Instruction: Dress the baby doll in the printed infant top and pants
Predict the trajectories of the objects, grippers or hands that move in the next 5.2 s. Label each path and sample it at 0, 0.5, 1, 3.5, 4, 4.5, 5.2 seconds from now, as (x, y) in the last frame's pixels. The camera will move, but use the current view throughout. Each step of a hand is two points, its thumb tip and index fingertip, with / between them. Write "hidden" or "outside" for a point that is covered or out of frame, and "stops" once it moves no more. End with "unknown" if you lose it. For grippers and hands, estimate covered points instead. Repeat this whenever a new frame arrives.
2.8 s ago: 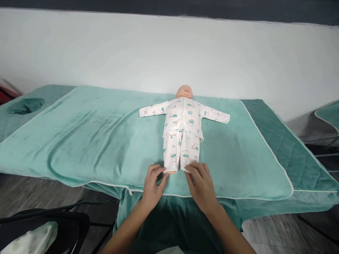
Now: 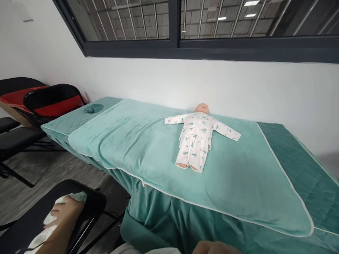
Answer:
crumpled bundle of cream baby clothes: hidden hidden (96, 165) (240, 154) stops

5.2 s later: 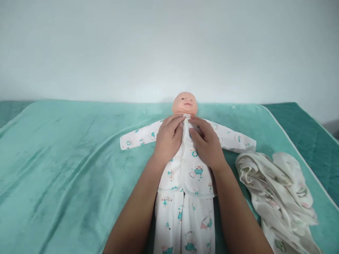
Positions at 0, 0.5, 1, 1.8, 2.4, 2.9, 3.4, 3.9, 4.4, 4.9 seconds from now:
left hand: (181, 124)/(189, 119) (180, 125)/(191, 120) (180, 124)/(187, 119) (179, 126)/(192, 122) (181, 127)/(192, 118) (180, 133)/(184, 134) (182, 143)/(186, 138) (183, 143)/(186, 138) (182, 144)/(190, 139) (184, 146)/(187, 143)
right hand: (192, 130)/(188, 122) (192, 131)/(188, 119) (191, 130)/(185, 125) (191, 131)/(189, 122) (193, 131)/(190, 117) (193, 131)/(189, 138) (197, 144)/(187, 141) (194, 145)/(185, 143) (196, 146)/(189, 142) (193, 146)/(187, 139)

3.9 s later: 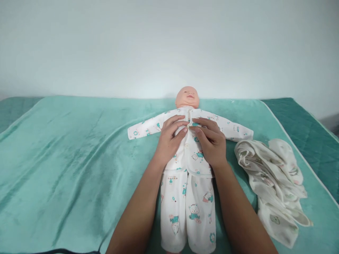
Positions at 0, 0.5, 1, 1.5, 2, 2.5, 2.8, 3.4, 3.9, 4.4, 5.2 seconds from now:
printed infant top: (188, 140) (189, 141) (188, 141) (188, 141) (189, 141) (188, 141) (188, 141) (188, 141) (189, 141) (210, 133) (208, 123)
left hand: (187, 129)/(190, 125) (186, 129)/(193, 125) (187, 131)/(191, 129) (190, 134)/(193, 133) (189, 142)/(188, 145) (190, 146)/(186, 148) (185, 147)/(185, 149) (185, 146)/(187, 148) (190, 146)/(187, 145) (149, 119)/(148, 123) (162, 123)/(163, 126)
right hand: (197, 129)/(189, 128) (199, 130)/(192, 127) (196, 131)/(191, 125) (195, 131)/(192, 129) (201, 127)/(201, 132) (196, 134)/(194, 141) (191, 138)/(190, 147) (191, 140)/(189, 149) (186, 144)/(190, 146) (237, 122)/(237, 126) (211, 124)/(211, 122)

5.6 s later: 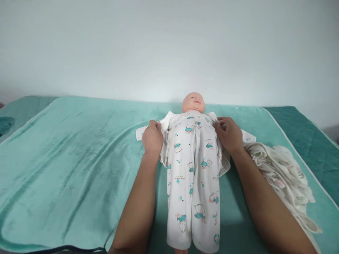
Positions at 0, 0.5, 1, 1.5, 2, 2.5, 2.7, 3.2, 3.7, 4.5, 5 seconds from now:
baby doll: (193, 159) (193, 159) (193, 159) (193, 159) (195, 160) (203, 157) (205, 158) (201, 158) (194, 158) (196, 157) (189, 153)
printed infant top: (217, 138) (218, 136) (220, 140) (163, 139) (162, 141) (168, 144) (169, 145) (167, 148) (164, 147) (220, 137) (223, 141)
printed infant pants: (193, 180) (193, 180) (193, 180) (193, 180) (193, 180) (200, 182) (201, 183) (199, 183) (194, 180) (198, 180) (190, 178)
left hand: (158, 125)/(158, 128) (172, 128)/(181, 118) (167, 128)/(172, 117) (166, 127)/(168, 113) (164, 120)/(163, 115) (155, 123)/(159, 117) (154, 125)/(157, 117) (158, 124)/(162, 118) (156, 126)/(160, 122) (193, 125)/(199, 120) (218, 126)/(218, 124)
right hand: (219, 124)/(219, 126) (214, 131)/(206, 118) (216, 129)/(211, 121) (186, 123)/(178, 120) (167, 127)/(167, 125) (180, 119)/(181, 118) (185, 116)/(185, 116) (174, 122)/(175, 120) (190, 119)/(184, 116) (224, 126)/(220, 121) (224, 125)/(220, 123)

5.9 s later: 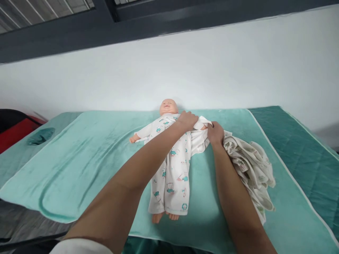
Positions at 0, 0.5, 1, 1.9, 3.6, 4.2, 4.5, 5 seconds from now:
printed infant pants: (171, 167) (167, 167) (170, 170) (165, 174) (169, 184) (168, 184) (168, 177) (170, 179)
left hand: (191, 124)/(194, 122) (187, 121)/(191, 117) (187, 126)/(188, 123) (167, 132)/(160, 134) (156, 155)/(154, 157) (153, 162)/(152, 150) (157, 156)/(153, 145) (158, 161)/(155, 162)
right hand: (210, 124)/(207, 125) (212, 127)/(210, 119) (197, 128)/(194, 118) (164, 129)/(168, 126) (178, 157)/(189, 164) (174, 168)/(182, 159) (174, 158)/(185, 160) (182, 156)/(183, 160)

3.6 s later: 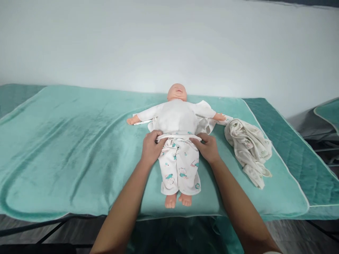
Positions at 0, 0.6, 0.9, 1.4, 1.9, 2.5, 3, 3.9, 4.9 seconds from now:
printed infant pants: (180, 164) (179, 164) (179, 158) (180, 159) (180, 163) (180, 171) (180, 176) (184, 217) hidden
left hand: (165, 137)/(163, 139) (165, 143)/(161, 131) (169, 136)/(162, 125) (169, 141)/(165, 143) (169, 152)/(164, 151) (170, 166)/(167, 167) (178, 191)/(168, 166) (172, 215)/(160, 215) unknown
right hand: (190, 137)/(200, 144) (188, 147)/(193, 140) (186, 138)/(196, 141) (192, 137)/(193, 140) (197, 147)/(195, 146) (190, 163)/(193, 157) (191, 176)/(194, 174) (197, 225)/(206, 220) unknown

